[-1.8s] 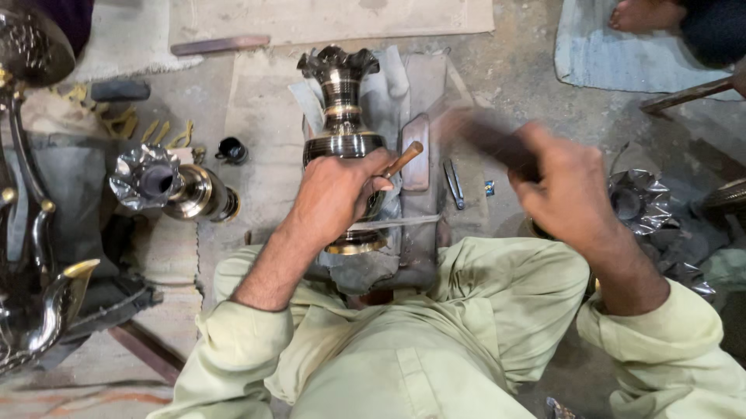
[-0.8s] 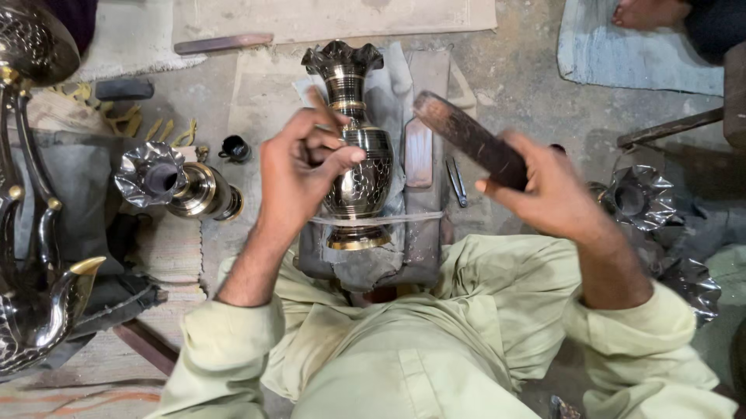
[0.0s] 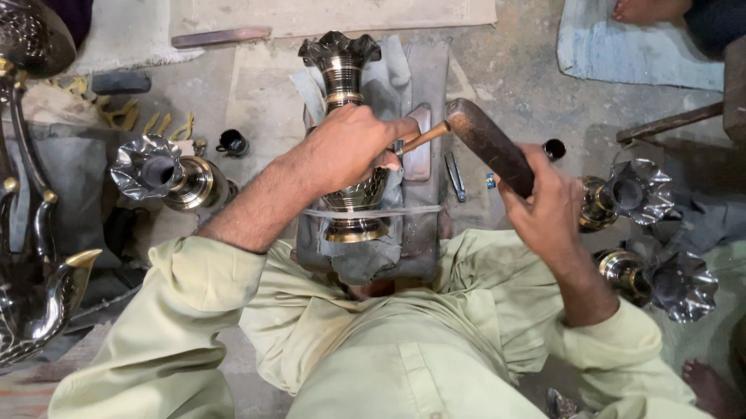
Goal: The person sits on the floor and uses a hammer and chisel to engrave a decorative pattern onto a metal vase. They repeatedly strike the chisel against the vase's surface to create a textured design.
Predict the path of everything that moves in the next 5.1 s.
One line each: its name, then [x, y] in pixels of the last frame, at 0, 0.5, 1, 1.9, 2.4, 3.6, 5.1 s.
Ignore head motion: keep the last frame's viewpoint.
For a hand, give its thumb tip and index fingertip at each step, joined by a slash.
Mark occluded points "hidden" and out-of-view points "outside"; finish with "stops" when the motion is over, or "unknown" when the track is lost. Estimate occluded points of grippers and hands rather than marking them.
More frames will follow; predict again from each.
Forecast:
dark wooden mallet stick: [501, 155] [495, 89] [504, 104] [494, 86] [488, 154] [468, 57] [443, 80]
small wooden-handled chisel: [420, 141] [390, 130] [354, 148] [372, 142] [406, 127] [360, 125] [331, 175]
left hand: [397, 167]/[410, 134] [382, 157]/[377, 131] [372, 166]/[351, 156] [375, 161]/[366, 144] [395, 160]/[399, 120] [361, 149]/[353, 127] [350, 162]/[331, 152]
right hand: [500, 179]/[513, 150] [504, 124]/[515, 92] [496, 119]/[480, 87] [498, 111]/[505, 75] [487, 184]/[503, 164] [486, 87]/[490, 48] [471, 80]/[451, 45]

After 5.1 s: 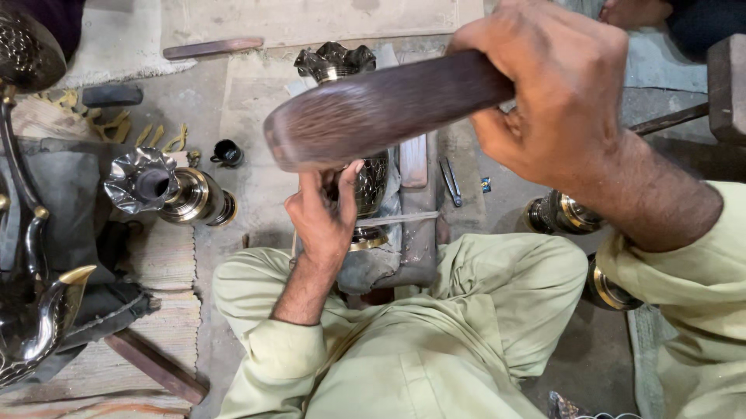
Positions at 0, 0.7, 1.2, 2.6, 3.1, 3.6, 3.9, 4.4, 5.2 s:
dark wooden mallet stick: [449, 87] [445, 187] [461, 228] [487, 122] [488, 65] [489, 44] [446, 46] [465, 91] [501, 149]
small wooden-handled chisel: [330, 180] [425, 225] [440, 210] [397, 113] [373, 103] [341, 117] [333, 131] [327, 85] [411, 139]
left hand: [349, 167]/[330, 158] [410, 239]/[416, 219] [410, 245]/[426, 204] [379, 145]/[388, 115] [371, 133]/[362, 104] [361, 136]/[336, 127] [357, 139]/[335, 136] [352, 123]/[342, 96] [386, 160]/[406, 134]
right hand: [476, 87]/[458, 53] [433, 232]/[435, 220] [437, 233]/[443, 227] [498, 152]/[509, 118] [499, 96]/[496, 48] [476, 61]/[448, 27] [441, 68]/[416, 27] [479, 137]/[491, 106] [512, 174]/[520, 145]

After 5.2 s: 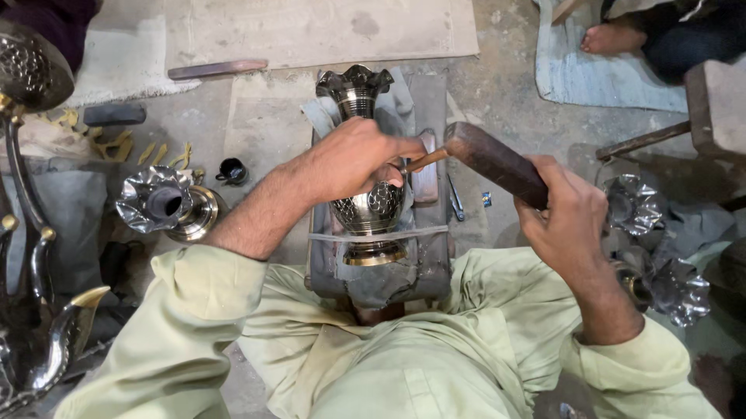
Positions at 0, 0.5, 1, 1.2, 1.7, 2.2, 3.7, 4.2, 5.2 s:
dark wooden mallet stick: [507, 169] [550, 205] [528, 189] [508, 168] [474, 123] [484, 82] [340, 77] [371, 113] [515, 93]
small wooden-handled chisel: [423, 162] [427, 188] [412, 156] [413, 157] [363, 143] [360, 146] [321, 183] [321, 188] [382, 148]
left hand: [400, 182]/[418, 157] [400, 193]/[427, 174] [397, 179]/[407, 151] [396, 179]/[402, 152] [370, 171]/[364, 139] [364, 171]/[357, 143] [350, 183]/[330, 177] [341, 188]/[323, 186] [373, 177]/[375, 149]
right hand: [519, 192]/[526, 165] [526, 211]/[550, 182] [504, 207]/[527, 194] [517, 193]/[525, 166] [485, 144]/[496, 115] [488, 100]/[464, 56] [390, 80]/[348, 55] [362, 116]/[347, 101] [496, 119]/[516, 87]

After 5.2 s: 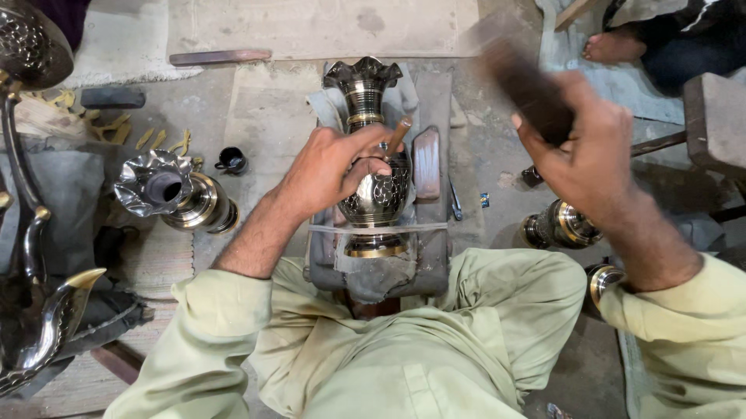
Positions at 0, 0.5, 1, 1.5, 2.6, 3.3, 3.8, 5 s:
dark wooden mallet stick: [534, 93] [512, 91] [447, 60] [416, 62] [467, 184] [507, 181] [509, 197] [479, 105]
small wooden-handled chisel: [395, 140] [368, 142] [326, 157] [327, 168] [329, 129] [424, 163] [429, 180] [376, 144]
left hand: [384, 168]/[388, 140] [371, 166]/[364, 140] [354, 167]/[336, 160] [354, 176]/[333, 168] [356, 165]/[346, 139] [405, 182]/[414, 159] [391, 182]/[420, 169] [369, 168]/[369, 145]
right hand: [513, 118]/[535, 87] [501, 118]/[483, 71] [444, 86]/[411, 56] [407, 84]/[373, 71] [467, 222]/[474, 196] [520, 203]/[532, 172] [521, 224]/[529, 189] [495, 134]/[488, 87]

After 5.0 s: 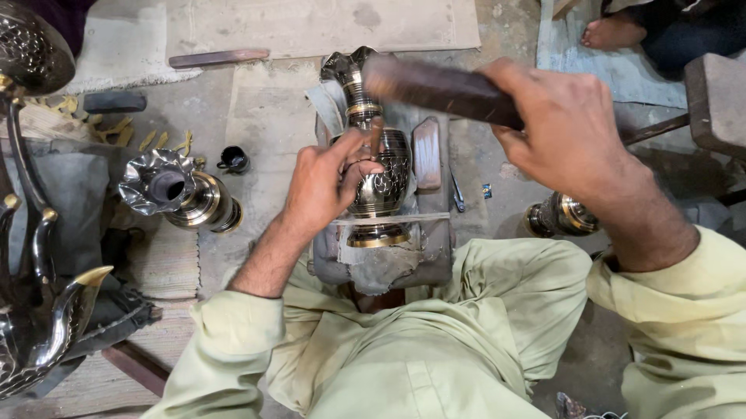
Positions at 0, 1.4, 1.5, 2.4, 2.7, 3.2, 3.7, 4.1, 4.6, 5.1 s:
dark wooden mallet stick: [478, 95] [513, 148] [508, 164] [522, 132] [512, 118] [486, 82] [454, 94] [480, 99] [506, 152] [498, 131]
small wooden-handled chisel: [375, 140] [412, 156] [416, 162] [389, 153] [375, 157] [345, 159] [335, 167] [369, 156] [401, 169] [382, 167]
left hand: [369, 164]/[368, 141] [389, 178]/[405, 154] [384, 176]/[409, 157] [370, 176]/[385, 145] [366, 174]/[371, 147] [362, 175]/[349, 163] [358, 175]/[345, 169] [368, 175]/[369, 151] [370, 184]/[393, 165] [361, 184]/[376, 165]
right hand: [495, 124]/[486, 77] [525, 174]/[530, 135] [528, 185]/[531, 147] [522, 155]/[534, 121] [506, 133]/[481, 91] [450, 102]/[411, 66] [457, 114]/[426, 75] [491, 125]/[482, 83] [526, 176]/[520, 138] [518, 155]/[502, 112]

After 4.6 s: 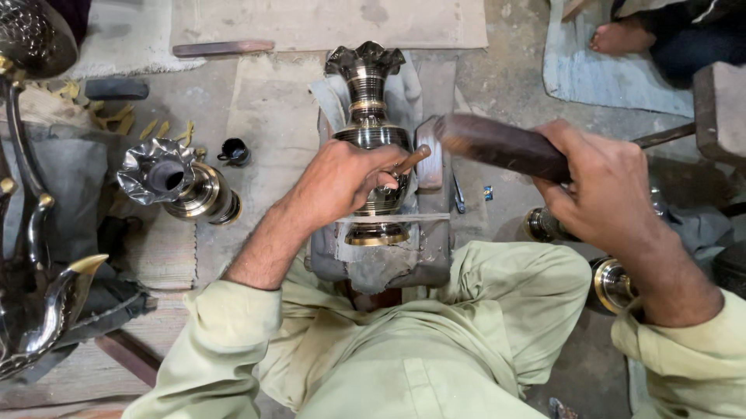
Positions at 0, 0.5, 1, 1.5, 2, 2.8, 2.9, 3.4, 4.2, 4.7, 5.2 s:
dark wooden mallet stick: [519, 151] [513, 129] [511, 92] [508, 95] [533, 113] [519, 160] [546, 152] [514, 121] [511, 108] [523, 133] [549, 160]
small wooden-handled chisel: [410, 162] [391, 159] [367, 160] [347, 167] [378, 153] [418, 167] [418, 165] [392, 158] [354, 177] [381, 165] [424, 169]
left hand: [377, 176]/[402, 157] [369, 174]/[385, 156] [370, 172]/[366, 152] [364, 169]/[357, 160] [374, 167]/[376, 146] [381, 177]/[410, 160] [382, 177]/[410, 160] [379, 172]/[389, 152] [365, 177]/[358, 168] [383, 174]/[384, 163] [385, 179]/[412, 161]
right hand: [537, 177]/[534, 138] [531, 155]/[519, 109] [489, 108]/[460, 73] [489, 117]/[458, 80] [524, 139]/[504, 91] [543, 180]/[553, 150] [539, 177]/[554, 144] [538, 151]/[530, 108] [487, 124]/[456, 101] [524, 158]/[505, 113] [547, 172]/[549, 141]

